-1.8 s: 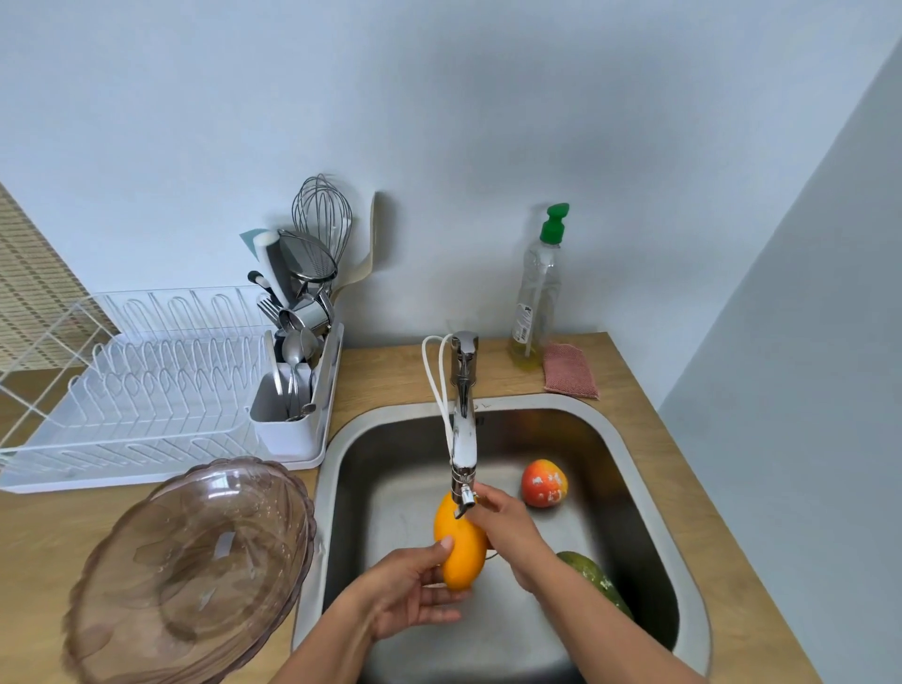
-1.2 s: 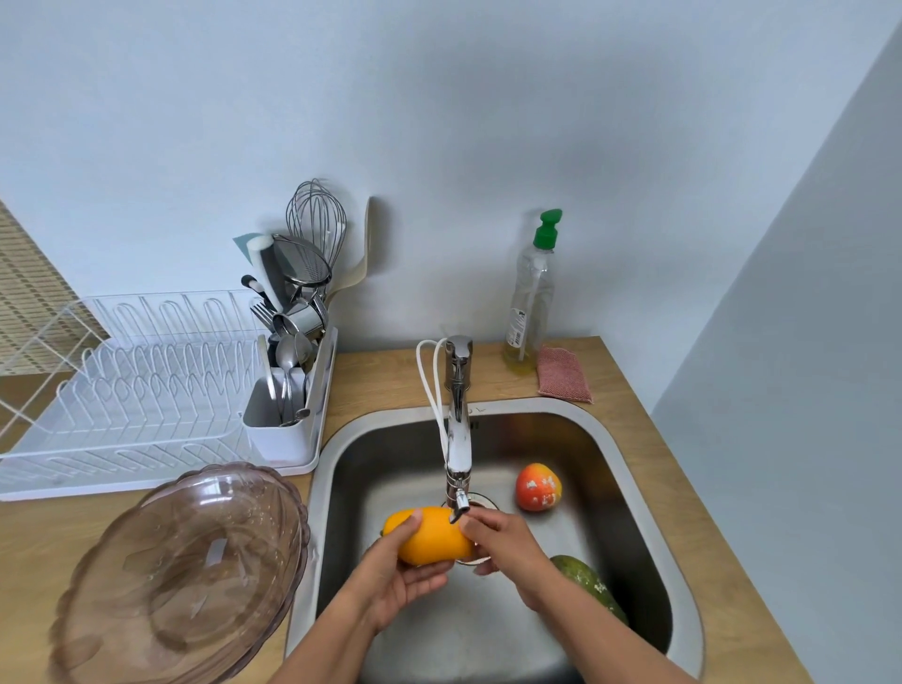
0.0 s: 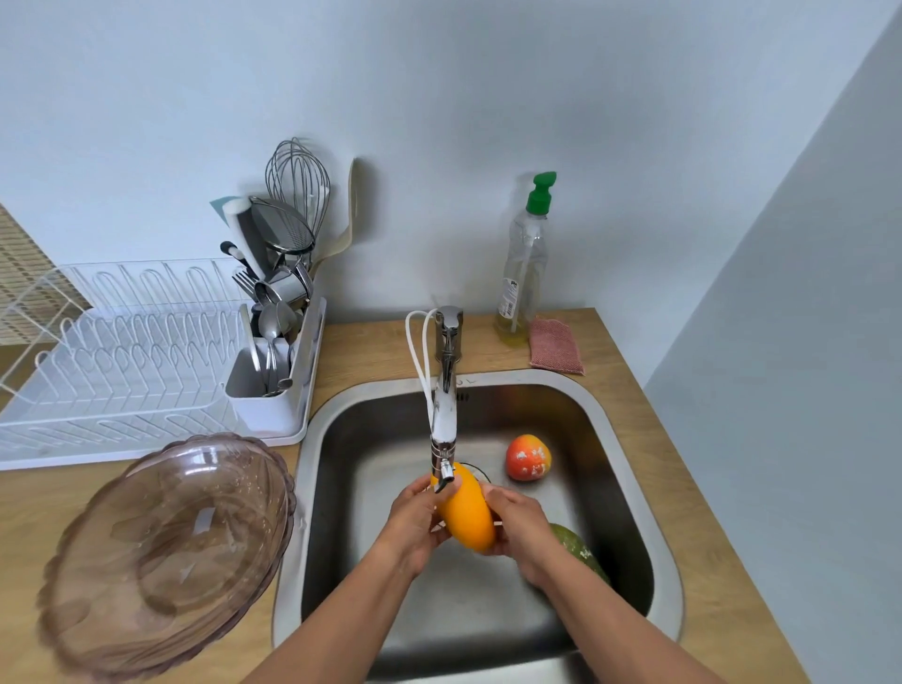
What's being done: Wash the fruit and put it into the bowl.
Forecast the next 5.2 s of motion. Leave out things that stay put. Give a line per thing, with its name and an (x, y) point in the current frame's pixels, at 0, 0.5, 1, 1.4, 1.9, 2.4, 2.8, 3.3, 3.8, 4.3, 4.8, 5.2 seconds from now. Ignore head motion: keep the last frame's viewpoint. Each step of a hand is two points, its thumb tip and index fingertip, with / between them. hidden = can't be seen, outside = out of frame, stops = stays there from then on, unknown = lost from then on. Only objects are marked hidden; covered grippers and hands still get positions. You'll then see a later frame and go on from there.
yellow-orange oblong mango: (467, 509) (445, 514) (441, 509) (431, 515) (399, 512) (310, 449) (189, 496) (170, 506) (167, 514) stops
red-orange round peach: (527, 457) (527, 457) (527, 457) (525, 450) (476, 483) (435, 501) (438, 506) (435, 508) (443, 500) (444, 510) (433, 504) (414, 499)
left hand: (460, 482)/(450, 475) (450, 499)/(443, 492) (438, 499)/(430, 493) (435, 507)/(415, 496) (410, 510)/(377, 485) (317, 453)/(278, 426) (201, 487)/(164, 471) (184, 493)/(137, 483) (365, 476)/(373, 461) (428, 494)/(431, 490) (417, 497)/(418, 485) (404, 491)/(408, 502)
right hand: (484, 486)/(473, 486) (455, 480)/(453, 474) (507, 460)/(506, 453) (504, 463)/(548, 442) (463, 507)/(486, 464) (427, 526)/(449, 478) (432, 527)/(449, 480) (428, 528)/(447, 483) (436, 517)/(458, 476) (445, 508)/(449, 480) (455, 474)/(440, 475) (424, 495)/(423, 491)

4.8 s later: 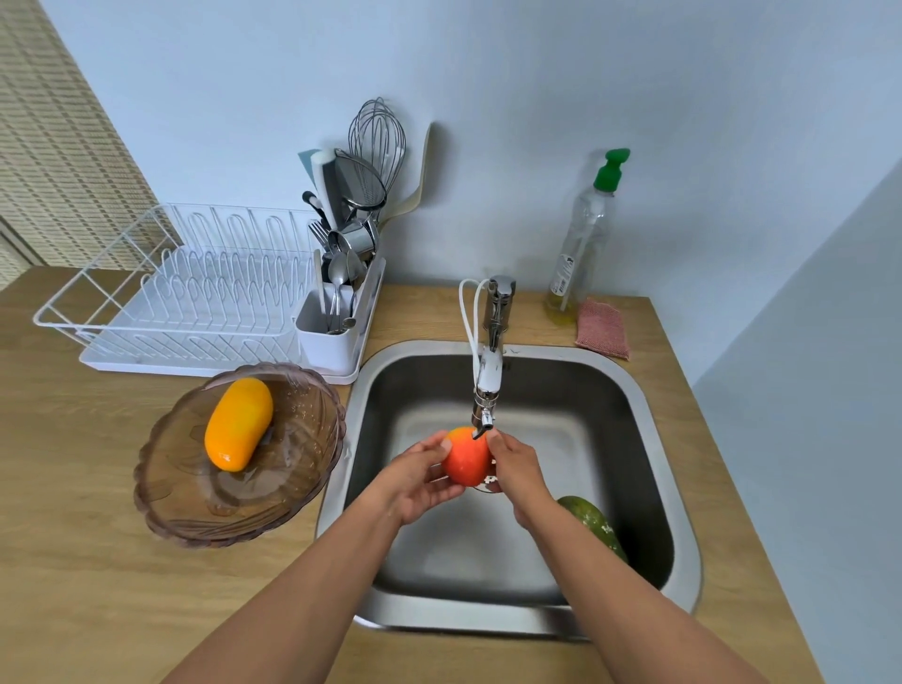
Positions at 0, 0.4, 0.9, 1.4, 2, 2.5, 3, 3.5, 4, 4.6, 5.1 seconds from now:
red-orange round peach: (467, 456) (450, 447) (468, 456) (474, 458) (483, 457) (472, 449) (472, 450) (475, 453) (472, 455) (477, 446) (478, 450)
left hand: (452, 448)/(454, 438) (441, 440)/(443, 451) (464, 433)/(466, 441) (468, 433)/(473, 455) (469, 438)/(471, 449) (463, 424)/(464, 436) (472, 444)/(466, 426) (474, 444)/(472, 434) (473, 440)/(465, 440) (456, 440)/(459, 430) (460, 436)/(465, 445)
right hand: (490, 432)/(476, 431) (460, 446)/(459, 442) (493, 432)/(482, 437) (500, 433)/(485, 439) (511, 426)/(494, 444) (479, 435)/(481, 422) (499, 429)/(486, 429) (492, 434)/(484, 434) (496, 433)/(480, 442) (480, 439)/(479, 429) (474, 465)/(485, 423)

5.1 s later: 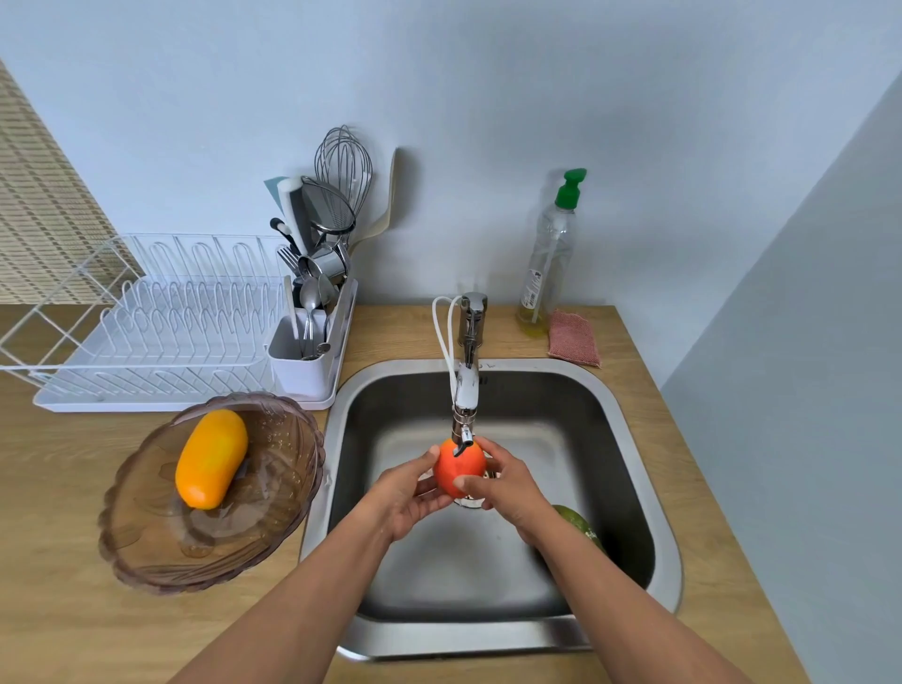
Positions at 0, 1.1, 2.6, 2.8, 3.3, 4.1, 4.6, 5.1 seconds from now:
red-orange round peach: (459, 467) (460, 468) (420, 441) (398, 427) (285, 424) (262, 441) (254, 446) (254, 446)
green avocado: (574, 525) (574, 525) (486, 492) (457, 477) (434, 471) (433, 466) (440, 464) (456, 471)
left hand: (442, 453)/(447, 463) (472, 476)/(456, 446) (429, 447)/(397, 419) (400, 428)/(378, 408) (290, 421)/(254, 402) (280, 435)/(233, 420) (400, 436)/(392, 418) (453, 444)/(451, 437)
right hand: (457, 482)/(466, 439) (492, 461)/(477, 450) (467, 515)/(494, 473) (445, 500)/(466, 456) (423, 486)/(449, 455) (422, 484)/(450, 460) (430, 482)/(456, 442) (451, 493)/(463, 441)

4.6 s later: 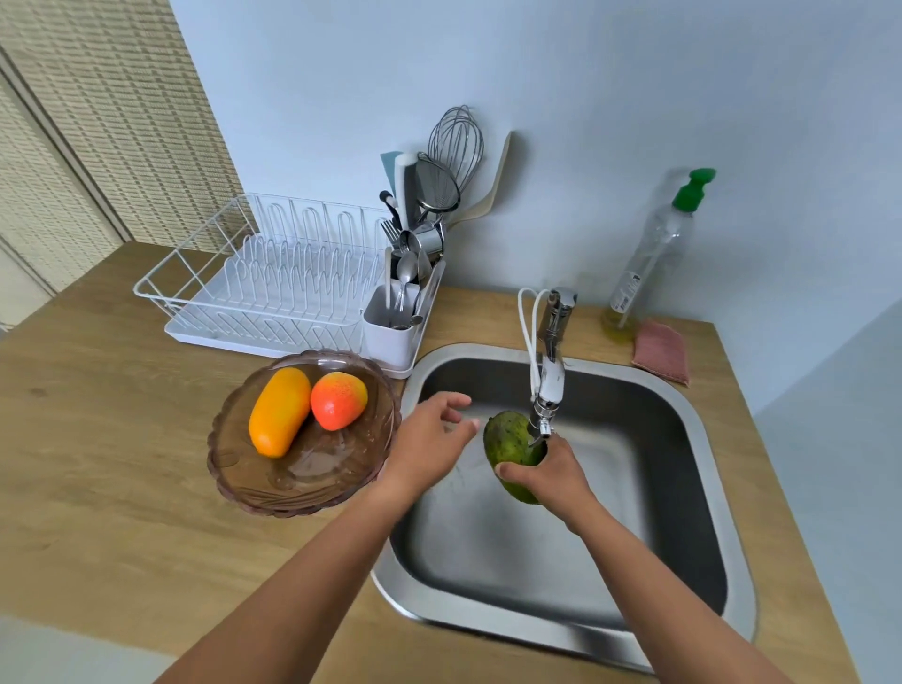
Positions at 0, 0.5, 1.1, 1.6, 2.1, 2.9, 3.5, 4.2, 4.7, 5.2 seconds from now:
green avocado: (513, 451) (529, 461) (520, 461) (507, 455) (513, 459) (513, 463) (522, 460) (525, 459) (535, 464) (511, 450)
left hand: (476, 417)/(470, 398) (524, 435)/(522, 428) (510, 438)/(502, 431) (498, 451)/(488, 421) (503, 428)/(500, 435) (499, 430)/(511, 452) (519, 437)/(515, 424) (517, 419)/(520, 443) (503, 421)/(525, 429) (508, 416)/(496, 429)
right hand: (496, 468)/(524, 434) (517, 482)/(535, 434) (543, 431)/(523, 432) (528, 436)/(510, 453) (544, 436)/(527, 437) (558, 436)/(536, 441) (554, 430)/(539, 444) (558, 438)/(538, 438) (566, 459)/(544, 463) (544, 433)/(533, 447)

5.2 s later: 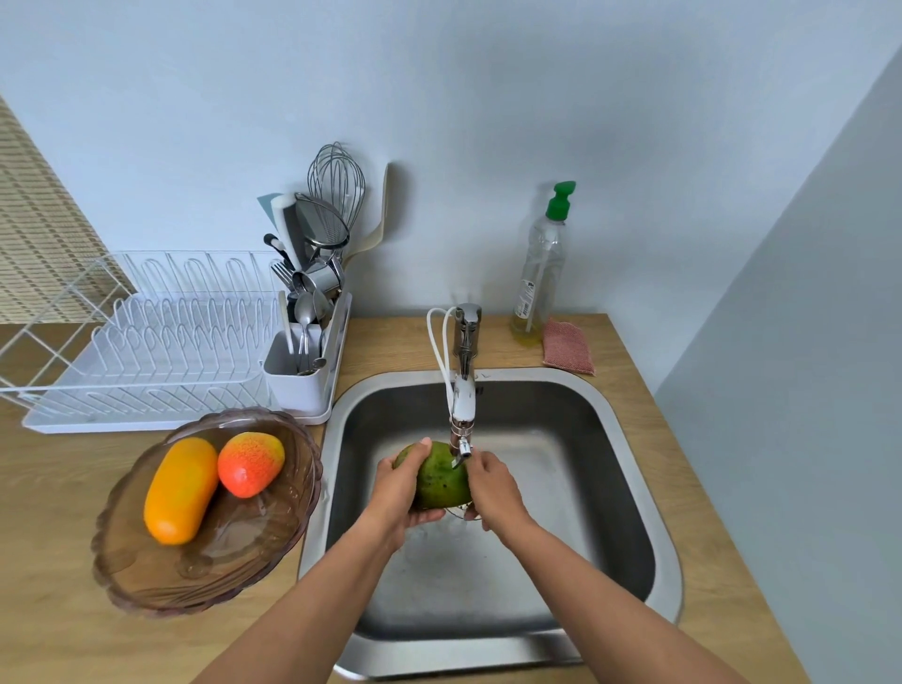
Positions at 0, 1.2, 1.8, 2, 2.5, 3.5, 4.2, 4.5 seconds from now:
green avocado: (437, 475) (447, 496) (455, 474) (447, 476) (453, 481) (443, 479) (443, 472) (441, 470)
left hand: (432, 440)/(425, 454) (448, 438)/(455, 466) (446, 450)/(451, 462) (449, 463)/(439, 457) (454, 470)/(447, 448) (449, 476)/(443, 459) (438, 476)/(435, 454) (437, 472)/(431, 451)
right hand: (470, 449)/(463, 465) (470, 443)/(453, 463) (493, 436)/(470, 435) (471, 435)/(472, 442) (471, 437)/(475, 460) (466, 440)/(458, 436) (488, 364)/(477, 357) (482, 332)/(471, 302)

